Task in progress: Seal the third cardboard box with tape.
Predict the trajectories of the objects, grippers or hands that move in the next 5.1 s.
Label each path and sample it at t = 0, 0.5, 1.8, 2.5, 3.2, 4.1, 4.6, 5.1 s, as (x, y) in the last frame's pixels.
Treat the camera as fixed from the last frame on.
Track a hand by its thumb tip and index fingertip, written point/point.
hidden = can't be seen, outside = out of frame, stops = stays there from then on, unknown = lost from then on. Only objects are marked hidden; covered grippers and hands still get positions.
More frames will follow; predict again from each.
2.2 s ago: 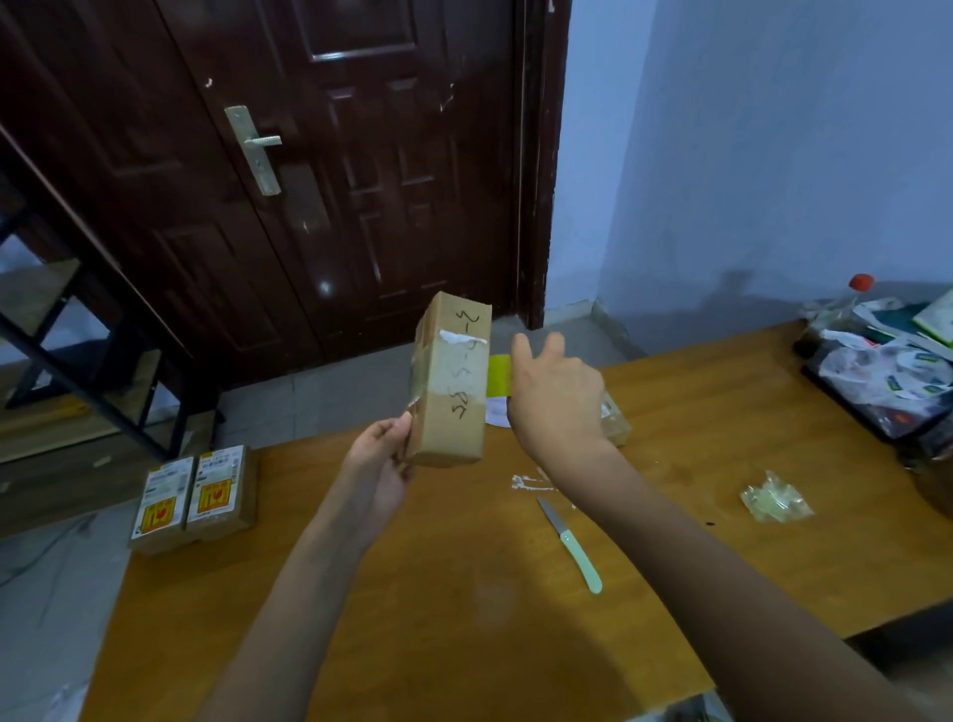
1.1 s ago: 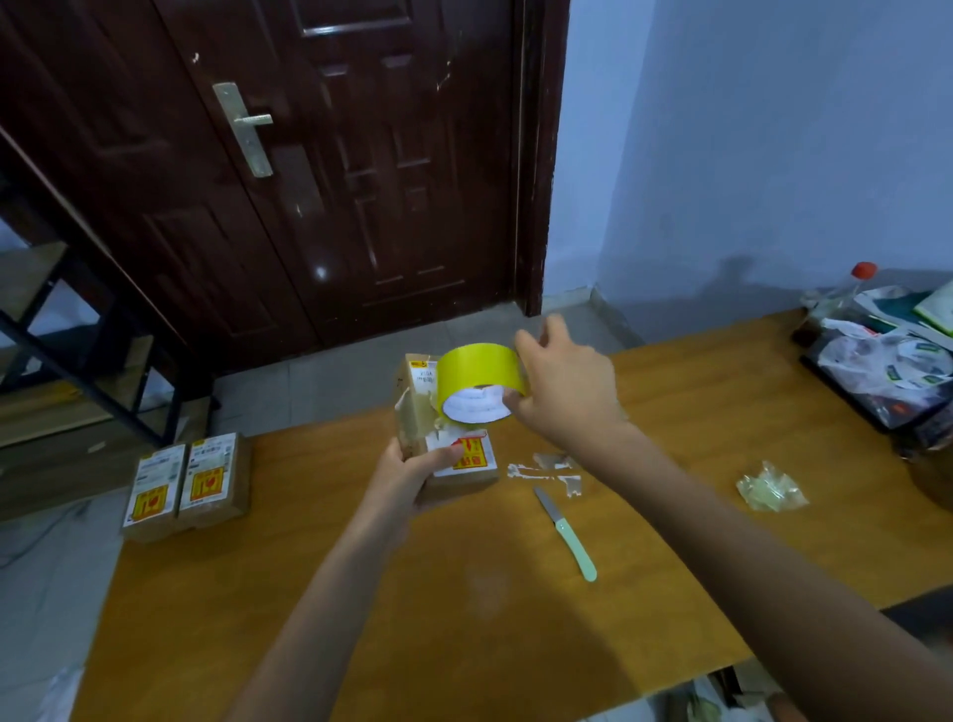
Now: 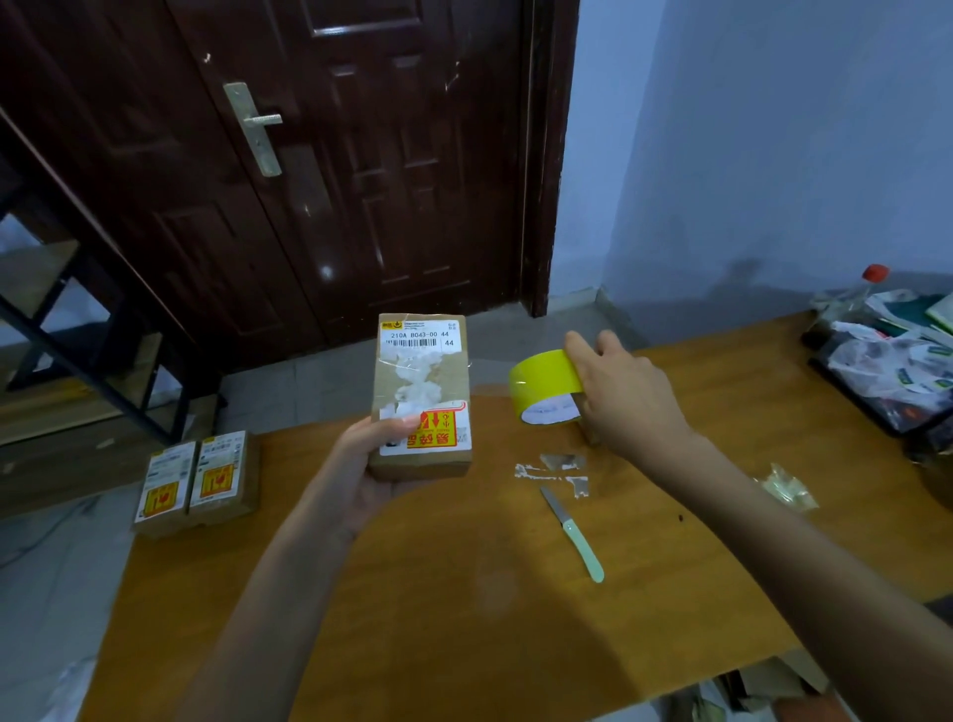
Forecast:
cardboard box with torn shipping label: (421, 395) (412, 397) (456, 357) (467, 395) (485, 425) (447, 385) (436, 432) (427, 556)
yellow tape roll: (546, 387) (565, 351) (529, 358) (518, 372) (482, 369) (546, 380) (517, 437) (513, 531)
left hand: (419, 428)/(433, 413) (429, 432)/(406, 416) (429, 385)/(462, 391) (445, 388)/(469, 395) (501, 437)/(485, 432) (448, 413)/(445, 405) (419, 466)/(448, 459) (416, 568)/(424, 566)
right hand: (587, 379)/(573, 339) (618, 354)/(607, 318) (557, 365)/(561, 321) (536, 365)/(569, 336) (531, 379)/(543, 351) (595, 394)/(579, 351) (569, 464)/(541, 423) (545, 539)/(525, 519)

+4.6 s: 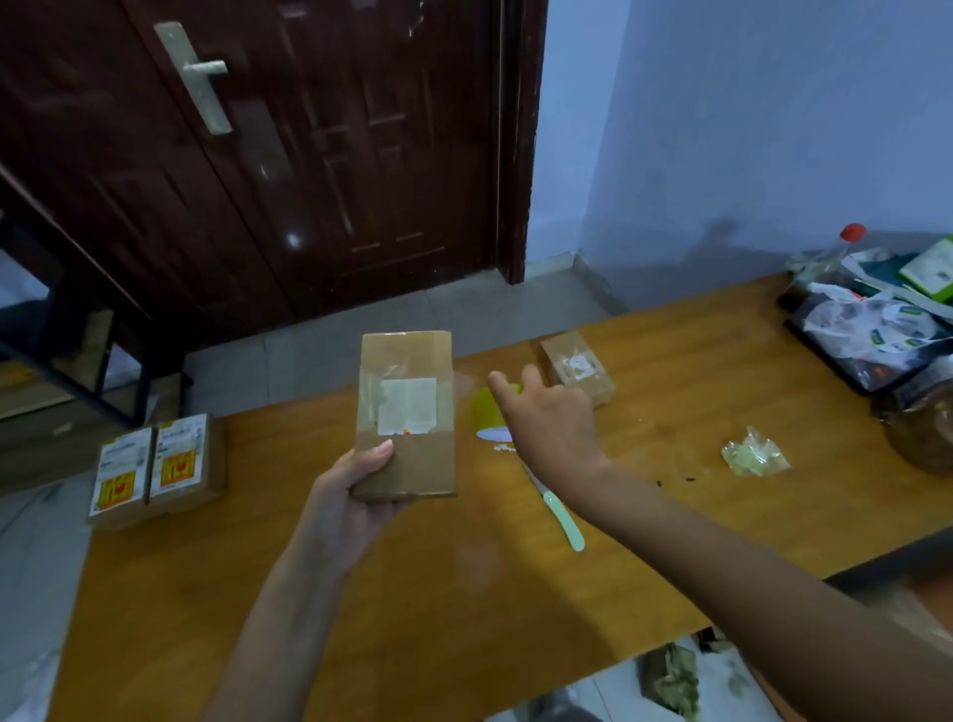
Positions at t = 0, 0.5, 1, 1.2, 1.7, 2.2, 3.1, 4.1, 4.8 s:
cardboard box with torn shipping label: (407, 414) (406, 535) (400, 548) (407, 545) (407, 550) (389, 564) stops
yellow tape roll: (494, 412) (486, 501) (480, 508) (482, 507) (489, 505) (524, 505) (495, 509) stops
knife with pale green handle: (555, 508) (555, 508) (555, 508) (555, 508) (555, 508) (555, 508) (573, 499) (422, 570) (424, 570)
left hand: (388, 452)/(420, 442) (395, 549)/(404, 546) (387, 555)/(367, 579) (381, 496)/(368, 501) (404, 495)/(396, 513) (389, 506)/(377, 525) (385, 516)/(374, 529) stops
right hand: (549, 440)/(519, 398) (526, 513)/(505, 494) (523, 524)/(492, 490) (518, 529)/(498, 496) (528, 512)/(502, 487) (565, 523)/(522, 489) (580, 511)/(593, 514) (425, 610)/(439, 603) (424, 594)/(441, 578)

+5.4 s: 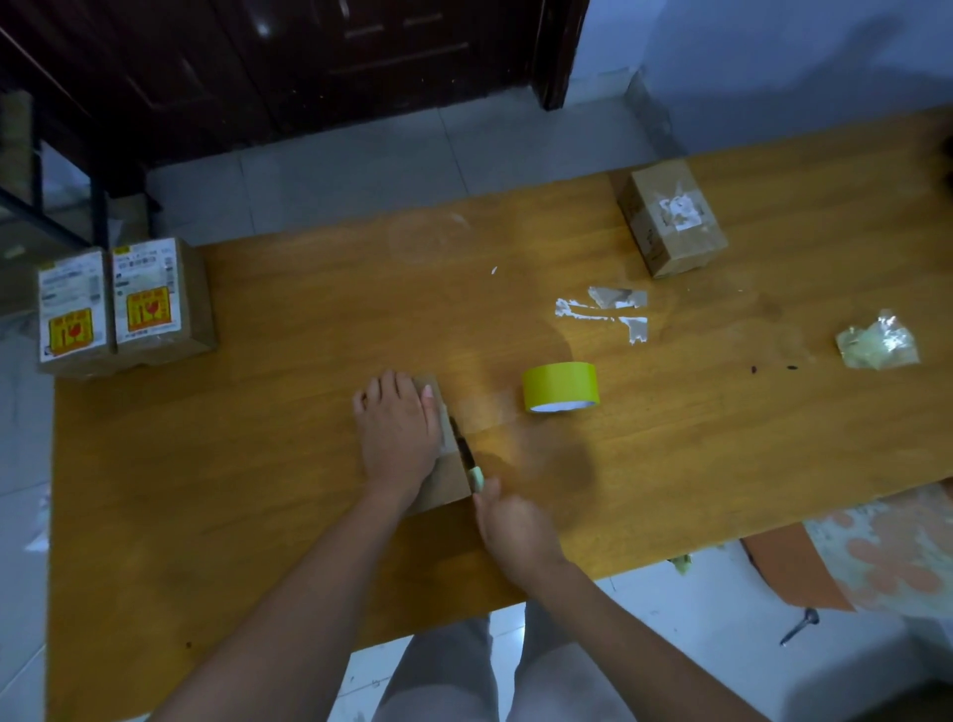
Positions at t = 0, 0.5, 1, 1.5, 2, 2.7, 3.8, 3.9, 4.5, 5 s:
cardboard box with torn shipping label: (433, 444) (421, 450) (418, 448) (405, 450) (438, 416) (524, 273) (542, 265) (542, 262) (509, 267) (556, 249)
knife with pale green handle: (472, 467) (625, 391) (634, 384) stops
left hand: (421, 388)/(407, 396) (398, 387)/(394, 393) (390, 389)/(390, 395) (372, 393)/(376, 394) (401, 348)/(404, 350) (543, 239)/(520, 254) (480, 209)/(503, 243) (447, 213)/(506, 234) (411, 253)/(446, 249) (471, 225)/(482, 226)
right hand: (472, 490)/(486, 483) (625, 408)/(622, 422) (544, 391)/(581, 374) (425, 416)/(407, 440) (455, 362)/(452, 418) (548, 202)/(515, 253) (600, 200)/(563, 262) (616, 184)/(554, 252) (609, 191)/(546, 224) (557, 232)/(526, 237)

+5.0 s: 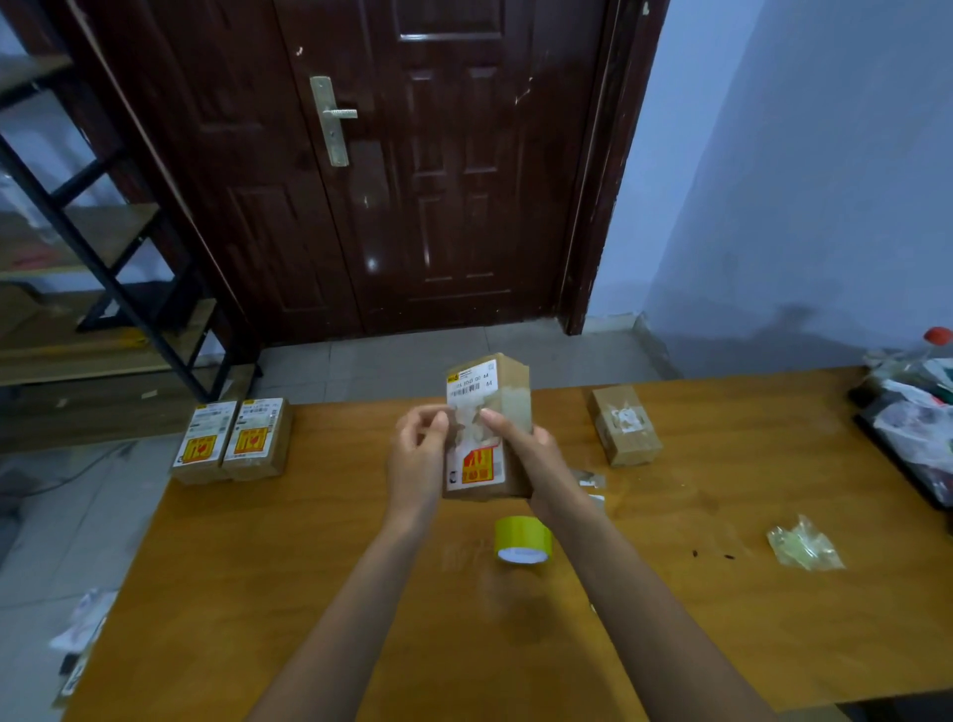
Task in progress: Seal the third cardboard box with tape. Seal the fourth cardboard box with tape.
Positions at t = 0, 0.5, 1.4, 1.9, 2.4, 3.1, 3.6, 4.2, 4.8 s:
cardboard box with torn shipping label: (488, 427) (483, 424) (509, 446) (462, 447) (334, 483) (312, 452) (309, 429) stops
left hand: (445, 411)/(453, 412) (472, 395)/(467, 411) (476, 415)/(491, 431) (434, 446)/(435, 453) (293, 488)/(301, 492) (181, 467)/(192, 470) (175, 446)/(167, 451) (177, 413)/(178, 415) (281, 436)/(289, 426)
right hand: (481, 418)/(479, 420) (493, 399)/(491, 431) (532, 416)/(517, 457) (493, 438)/(490, 437) (358, 474)/(368, 472) (329, 445)/(340, 444) (324, 422)/(331, 419) (335, 409)/(345, 415) (403, 471)/(424, 463)

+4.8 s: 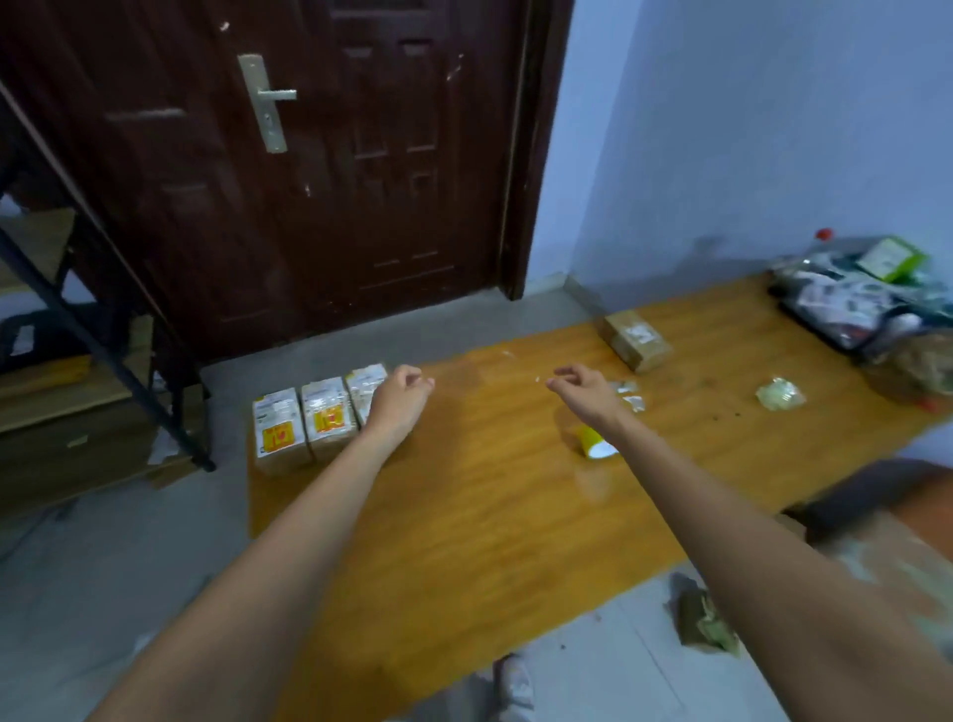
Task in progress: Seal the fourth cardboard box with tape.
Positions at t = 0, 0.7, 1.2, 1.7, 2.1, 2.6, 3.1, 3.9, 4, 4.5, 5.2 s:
yellow tape roll: (597, 442) (597, 442) (597, 442) (597, 442) (597, 442) (597, 442) (605, 435) (601, 448) (603, 450) (601, 461) (620, 405)
cardboard box with white label residue: (636, 339) (636, 339) (636, 339) (636, 339) (638, 341) (604, 349) (537, 417) (532, 405) stops
left hand: (431, 376)/(423, 372) (680, 375)/(673, 379) (664, 350)/(660, 355) (627, 348)/(621, 351) (641, 335)/(630, 341) (605, 353)/(593, 357) (528, 425)/(519, 432) (523, 437)/(520, 434) (545, 468)/(549, 461) (564, 474)/(570, 450) (550, 458)/(548, 451)
right hand: (547, 380)/(552, 376) (757, 386)/(751, 381) (725, 352)/(721, 349) (662, 333)/(665, 327) (655, 333)/(648, 333) (633, 342)/(625, 333) (603, 420)/(602, 417) (600, 451)/(614, 441) (604, 457)/(617, 445) (605, 469)/(617, 454) (623, 395)/(638, 393)

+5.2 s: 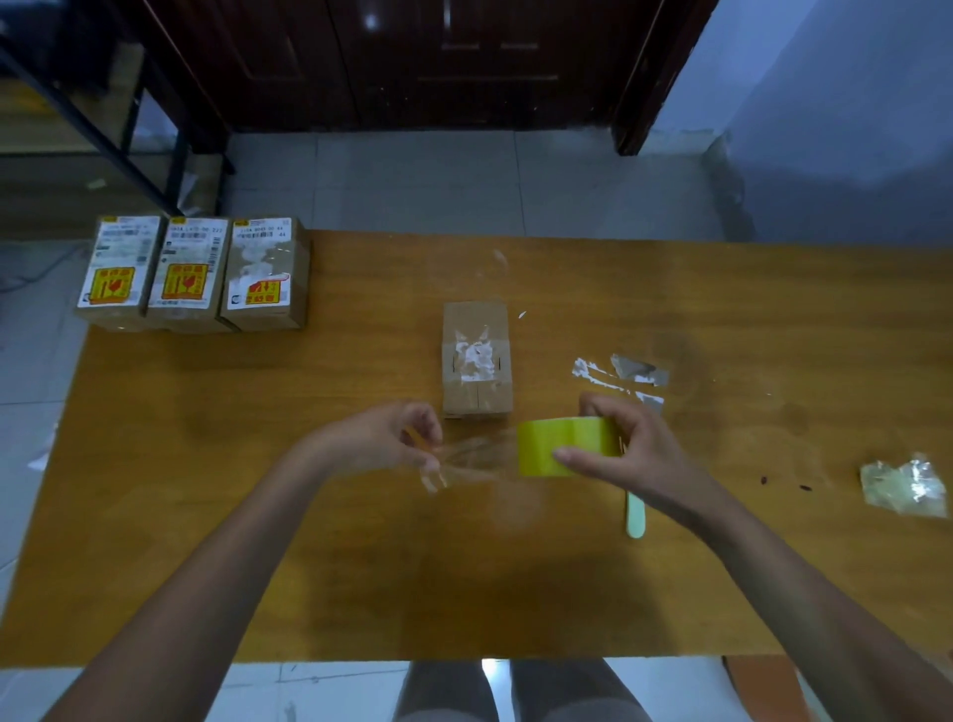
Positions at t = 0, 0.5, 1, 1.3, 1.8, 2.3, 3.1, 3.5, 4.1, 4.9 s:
yellow tape roll: (567, 447) (571, 365) (556, 351) (572, 342) (575, 354) (558, 363) (546, 443) (542, 447) (557, 457) (574, 453)
cardboard box with white label residue: (476, 359) (476, 359) (476, 359) (476, 359) (476, 359) (476, 359) (451, 429) (458, 438) (441, 449) (411, 456)
left hand: (437, 463)/(442, 450) (435, 366)/(433, 355) (439, 349)/(434, 344) (431, 346)/(427, 338) (427, 351)/(422, 342) (409, 365)/(407, 343) (492, 474)/(411, 419) (473, 389)/(433, 371) (452, 403)/(432, 405) (419, 407)/(403, 405)
right hand: (557, 454)/(603, 450) (562, 356)/(581, 364) (548, 338)/(558, 339) (555, 340)/(577, 330) (557, 349)/(571, 340) (543, 355)/(565, 353) (554, 463)/(566, 429) (568, 460)/(564, 434) (605, 479)/(578, 434) (613, 476)/(586, 432)

